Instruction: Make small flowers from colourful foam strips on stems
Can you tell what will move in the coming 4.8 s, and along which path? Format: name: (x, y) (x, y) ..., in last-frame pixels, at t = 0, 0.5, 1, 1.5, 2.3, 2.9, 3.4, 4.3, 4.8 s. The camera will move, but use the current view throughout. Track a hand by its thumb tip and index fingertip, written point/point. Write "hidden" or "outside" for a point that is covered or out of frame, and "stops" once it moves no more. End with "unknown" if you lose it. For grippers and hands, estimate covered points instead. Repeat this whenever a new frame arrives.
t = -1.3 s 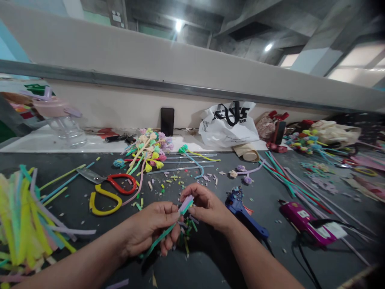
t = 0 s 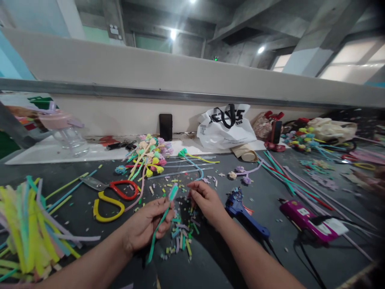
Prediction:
green stem with lilac petals: (164, 216) (150, 202) (152, 202) (155, 208) (159, 213) (162, 218) (163, 222) (160, 218) (159, 219)
blue hot glue gun: (243, 212) (243, 212) (243, 212) (243, 212) (243, 208) (218, 232) (213, 229) (225, 209) (238, 213)
left hand: (171, 202)/(172, 206) (155, 187)/(157, 190) (160, 191)/(161, 193) (163, 196)/(163, 199) (167, 203)/(168, 205) (172, 203)/(170, 210) (174, 207)/(169, 212) (171, 202)/(168, 210) (171, 203)/(168, 208)
right hand: (191, 191)/(189, 187) (184, 207)/(180, 207) (186, 204)/(183, 207) (182, 220)/(175, 223) (251, 218)/(247, 209) (213, 248)/(202, 240) (204, 244)/(199, 230) (220, 220)/(225, 214) (211, 220)/(201, 211)

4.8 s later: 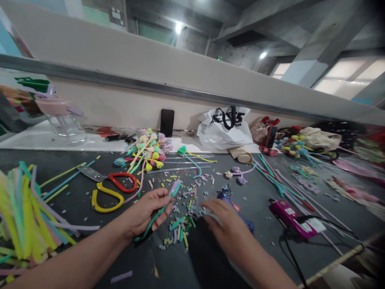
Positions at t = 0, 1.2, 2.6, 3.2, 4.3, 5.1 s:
green stem with lilac petals: (160, 212) (169, 216) (172, 221) (171, 223) (170, 224) (174, 220)
left hand: (173, 197)/(170, 202) (178, 206)/(175, 211) (180, 213)/(178, 218) (182, 216)/(178, 221) (180, 216)/(177, 221) (183, 211)/(179, 216)
right hand: (209, 215)/(200, 206) (193, 199)/(196, 201) (190, 205)/(193, 206) (188, 205)/(191, 204) (183, 209)/(185, 206) (196, 195)/(195, 185)

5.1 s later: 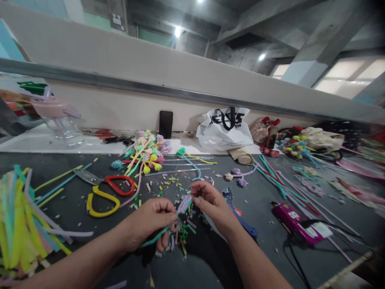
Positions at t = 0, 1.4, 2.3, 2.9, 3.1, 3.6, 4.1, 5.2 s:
green stem with lilac petals: (170, 226) (177, 214) (159, 216) (166, 226) (166, 226) (166, 226) (166, 226) (171, 214)
left hand: (180, 216)/(176, 220) (179, 219)/(185, 212) (171, 200)/(168, 206) (165, 196)/(162, 195) (166, 193)/(161, 200) (173, 192)/(167, 203) (167, 189)/(158, 204) (179, 205)/(174, 212)
right hand: (194, 198)/(192, 188) (187, 205)/(189, 203) (192, 193)/(192, 183) (194, 188)/(193, 191) (195, 189)/(194, 190) (193, 190)/(192, 192) (194, 191)/(192, 192) (196, 191)/(195, 194)

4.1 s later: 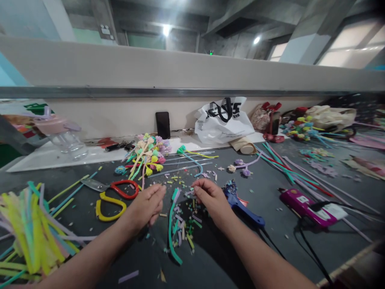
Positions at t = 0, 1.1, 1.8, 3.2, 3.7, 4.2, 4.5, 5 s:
green stem with lilac petals: (170, 222) (173, 211) (178, 188) (158, 210) stops
short lilac foam strip: (189, 193) (194, 191) (185, 201) (182, 189) (181, 195) (179, 200) stops
left hand: (167, 188)/(161, 203) (180, 202)/(176, 210) (177, 193)/(176, 196) (165, 203)/(159, 210) (167, 201)/(162, 210) (169, 202)/(167, 209) (169, 202)/(166, 215) (169, 200)/(163, 214)
right hand: (194, 187)/(193, 188) (197, 186)/(196, 190) (188, 197)/(190, 201) (191, 189)/(188, 193) (192, 193)/(187, 194) (189, 196)/(184, 195) (189, 196)/(184, 196) (190, 200)/(184, 196)

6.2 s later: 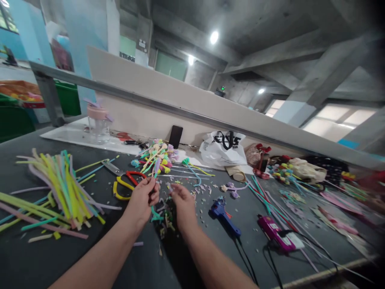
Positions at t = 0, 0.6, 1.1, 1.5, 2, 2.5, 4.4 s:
green stem with lilac petals: (151, 185) (147, 180) (167, 197) (176, 207) (177, 206) (176, 209) (175, 210)
blue hot glue gun: (224, 215) (224, 215) (224, 215) (221, 211) (237, 219) hidden hidden
short lilac foam strip: (180, 194) (172, 192) (170, 221) hidden hidden hidden hidden
pile of small colourful foam scraps: (168, 217) (197, 190) stops
left hand: (160, 179)/(156, 183) (154, 173)/(148, 177) (175, 190)/(168, 197) (182, 203)/(175, 208) (184, 201)/(178, 206) (183, 204)/(180, 207) (182, 205)/(179, 208)
right hand: (174, 193)/(173, 186) (177, 194)/(173, 195) (196, 219)/(184, 214) (227, 220)/(226, 206) (249, 219)/(226, 221) unknown

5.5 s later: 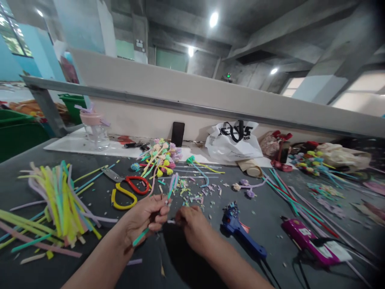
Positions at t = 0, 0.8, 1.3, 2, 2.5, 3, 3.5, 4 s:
green stem with lilac petals: (161, 210) (172, 220) (172, 224) (171, 225) (171, 229) (171, 230) (172, 226) (172, 226)
short lilac foam strip: (171, 222) (192, 209) (192, 215) (190, 213) (191, 216) (190, 217) (192, 211) (192, 208)
left hand: (170, 201)/(167, 202) (181, 214)/(176, 219) (182, 218)/(178, 222) (184, 221)/(180, 225) (183, 221)/(181, 222) (184, 223)/(181, 223) (184, 219)/(180, 220) (185, 218)/(180, 220)
right hand: (185, 221)/(177, 223) (201, 207)/(201, 210) (200, 211)/(200, 214) (198, 211)/(199, 215) (198, 212)/(199, 214) (199, 213)/(199, 215) (199, 205)/(198, 197) (192, 211)/(191, 199)

